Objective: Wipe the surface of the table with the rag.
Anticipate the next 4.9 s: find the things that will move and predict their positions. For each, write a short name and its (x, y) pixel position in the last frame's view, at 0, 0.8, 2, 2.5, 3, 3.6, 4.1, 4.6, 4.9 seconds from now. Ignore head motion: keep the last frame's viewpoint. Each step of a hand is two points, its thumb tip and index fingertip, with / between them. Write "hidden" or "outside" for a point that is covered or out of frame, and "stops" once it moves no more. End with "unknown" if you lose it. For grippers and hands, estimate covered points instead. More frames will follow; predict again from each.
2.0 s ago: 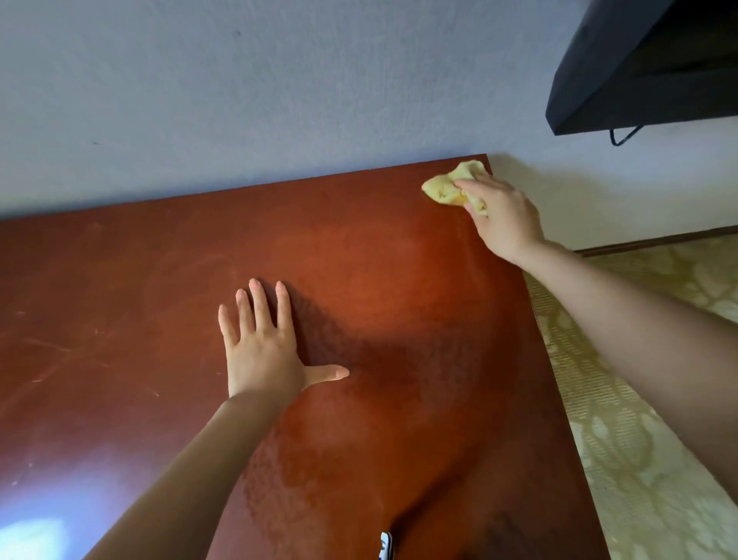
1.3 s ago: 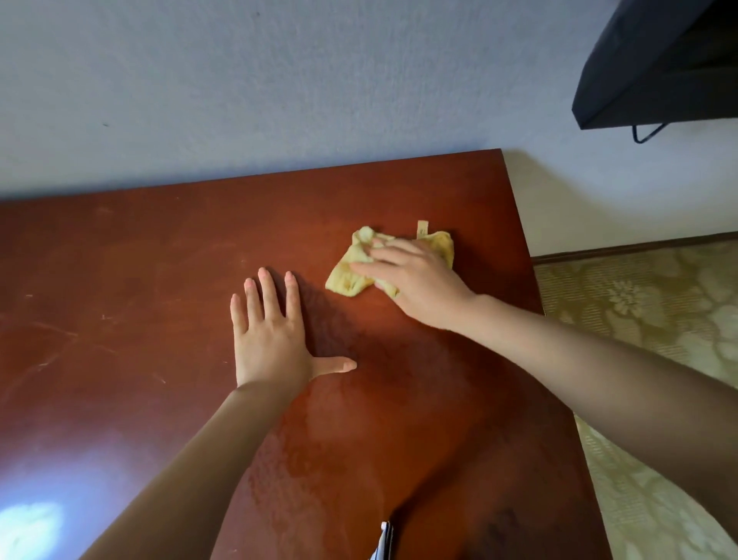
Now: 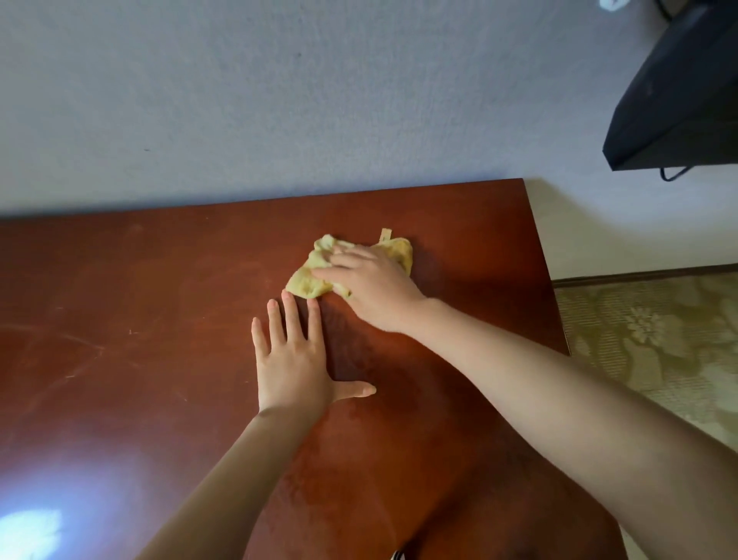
yellow rag: (346, 266) (497, 189) (415, 216) (402, 273) (371, 269) (346, 235) (427, 288) (450, 201) (409, 296)
right hand: (340, 281)/(314, 264) (511, 207)/(495, 177) (420, 228)/(397, 209) (399, 299)/(373, 280) (365, 277)/(335, 266) (344, 251)/(322, 233) (432, 307)/(408, 296) (437, 202)/(428, 186) (402, 324)/(380, 304)

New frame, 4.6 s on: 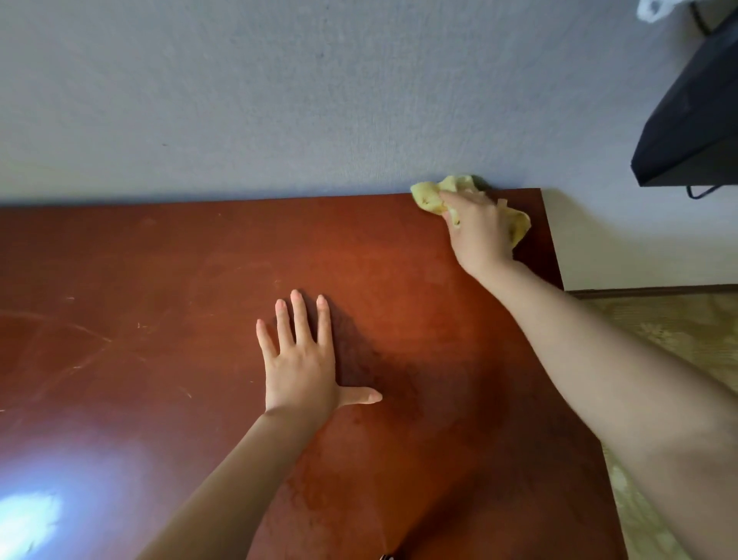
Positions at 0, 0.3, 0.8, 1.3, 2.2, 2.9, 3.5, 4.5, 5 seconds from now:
yellow rag: (466, 208) (420, 303) (407, 284) (395, 226) (388, 433) (325, 451) (466, 488) outside (531, 501)
left hand: (384, 390)/(314, 292) (385, 389)/(313, 292) (385, 390)/(315, 291) (385, 384)/(317, 290) (282, 515)/(245, 447) (280, 546)/(256, 465) (293, 559)/(260, 465) outside outside
right hand: (453, 209)/(444, 192) (412, 332)/(390, 310) (415, 298)/(385, 290) (398, 241)/(371, 216) (407, 433)/(353, 445) (326, 471)/(291, 448) (472, 515)/(460, 472) outside (511, 532)/(493, 490)

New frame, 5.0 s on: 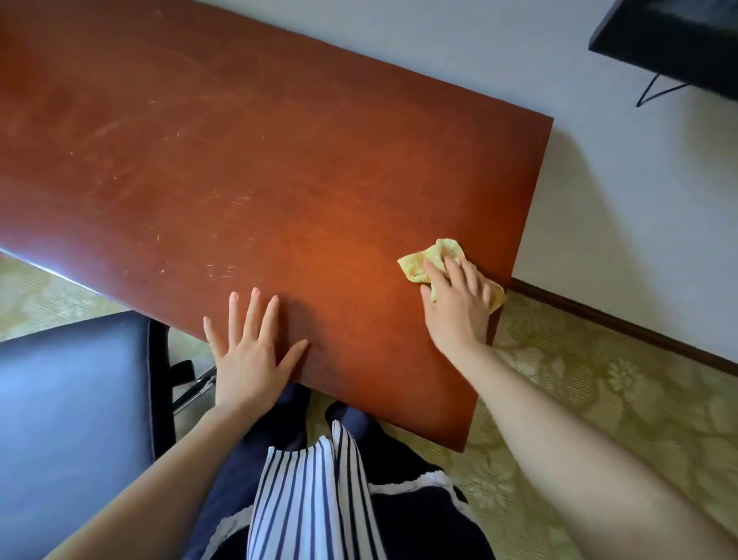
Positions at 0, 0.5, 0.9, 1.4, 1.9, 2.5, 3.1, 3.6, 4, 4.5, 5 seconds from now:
yellow rag: (447, 274) (391, 357) (321, 280) (239, 277) (234, 261) (243, 283) (240, 269) (253, 274) (266, 293) (215, 246) (217, 280)
left hand: (305, 338)/(271, 294) (285, 339)/(252, 294) (218, 345)/(170, 303) (169, 327)/(120, 283) (166, 311)/(131, 272) (217, 336)/(210, 308) (184, 246)/(186, 265) (230, 337)/(232, 315) (181, 327)/(165, 293) (160, 329)/(149, 292) (153, 345)/(145, 295)
right hand: (426, 287)/(426, 261) (374, 395)/(362, 377) (309, 309)/(298, 293) (212, 307)/(207, 289) (237, 282)/(208, 267) (263, 306)/(238, 294) (247, 214)/(239, 211) (272, 304)/(260, 277) (259, 321)/(233, 313) (201, 269)/(182, 250) (205, 323)/(185, 300)

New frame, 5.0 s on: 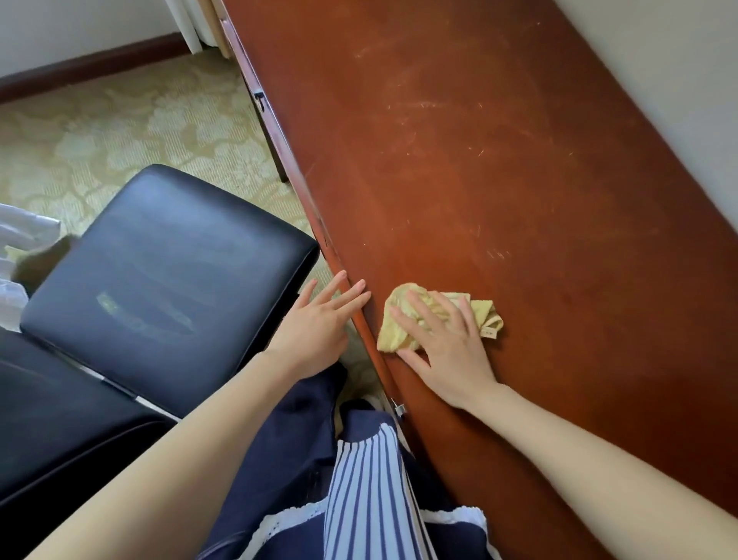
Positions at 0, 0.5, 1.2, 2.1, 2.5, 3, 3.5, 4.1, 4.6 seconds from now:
yellow rag: (434, 318) (395, 260) (428, 356) (489, 257) (471, 345) (564, 274) (497, 350) (625, 330) (598, 349)
left hand: (343, 325)/(369, 281) (304, 308)/(316, 263) (380, 347)/(367, 265) (396, 359)/(398, 260) (397, 360)/(397, 260) (397, 360)/(399, 260) (411, 350)/(400, 253) (484, 348)/(507, 259) (484, 347)/(507, 258)
right hand: (399, 347)/(392, 308) (364, 288)/(353, 249) (405, 394)/(385, 361) (452, 256)/(459, 225) (445, 375)/(429, 340) (530, 260)/(542, 235) (458, 364)/(459, 327) (587, 322)/(601, 295) (553, 340)/(568, 313)

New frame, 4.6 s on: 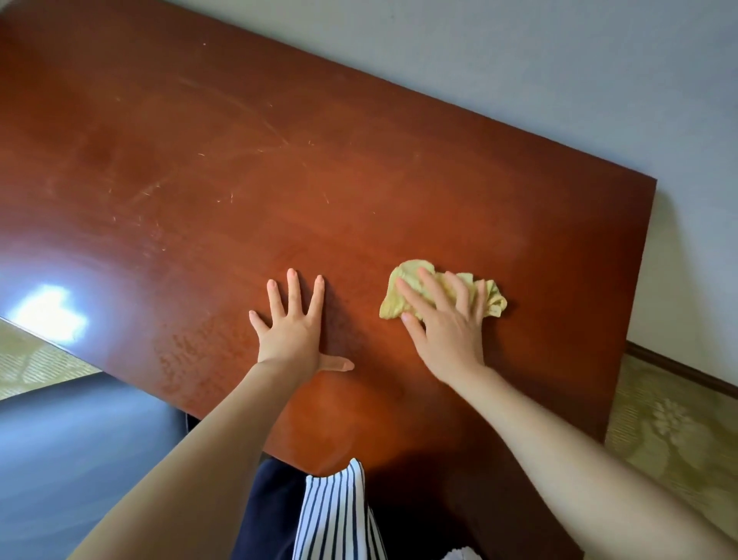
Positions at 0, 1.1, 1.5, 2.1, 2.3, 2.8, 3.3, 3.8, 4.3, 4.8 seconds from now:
yellow rag: (438, 291) (409, 246) (400, 316) (363, 166) (364, 184) (360, 254) (378, 180) (367, 272) (463, 216) (410, 175)
left hand: (355, 363)/(317, 274) (355, 364)/(317, 274) (341, 343)/(316, 275) (302, 296)/(284, 258) (291, 275)/(280, 241) (305, 270)/(297, 222) (310, 269)/(284, 205) (309, 274)/(287, 208) (353, 254)/(304, 174) (353, 254)/(305, 174)
right hand: (403, 311)/(398, 279) (382, 271)/(378, 247) (381, 346)/(372, 321) (335, 178)/(338, 161) (337, 197)/(335, 178) (345, 280)/(338, 252) (365, 168)/(374, 155) (347, 293)/(336, 266) (447, 216)/(451, 193) (392, 185)/(386, 162)

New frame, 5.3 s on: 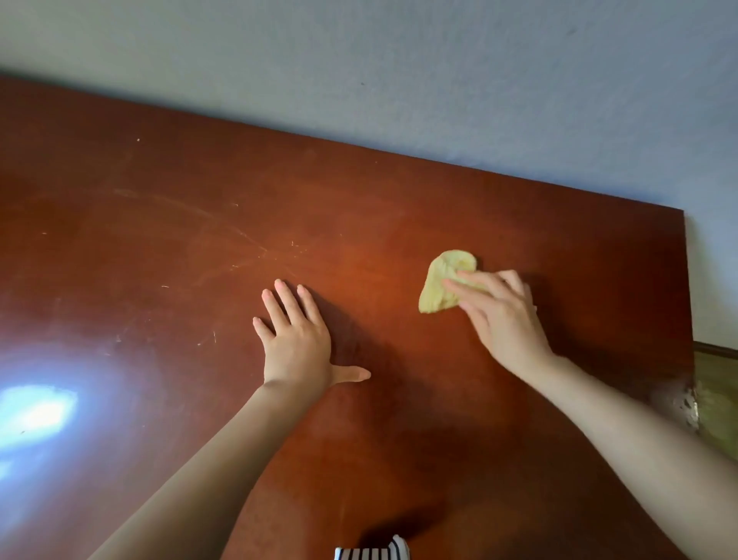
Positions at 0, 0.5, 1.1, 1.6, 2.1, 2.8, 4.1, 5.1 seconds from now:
yellow rag: (470, 288) (417, 192) (449, 287) (447, 177) (375, 263) (495, 194) (332, 208) (354, 232)
left hand: (372, 369)/(295, 283) (372, 368)/(293, 284) (373, 369)/(295, 283) (373, 368)/(292, 283) (372, 369)/(294, 284) (372, 369)/(294, 284) (288, 342)/(260, 309) (257, 340)/(251, 309)
right hand: (463, 307)/(447, 283) (400, 191)/(391, 170) (445, 301)/(425, 287) (435, 174)/(427, 152) (362, 283)/(336, 263) (490, 202)/(484, 181) (329, 212)/(311, 196) (364, 248)/(340, 235)

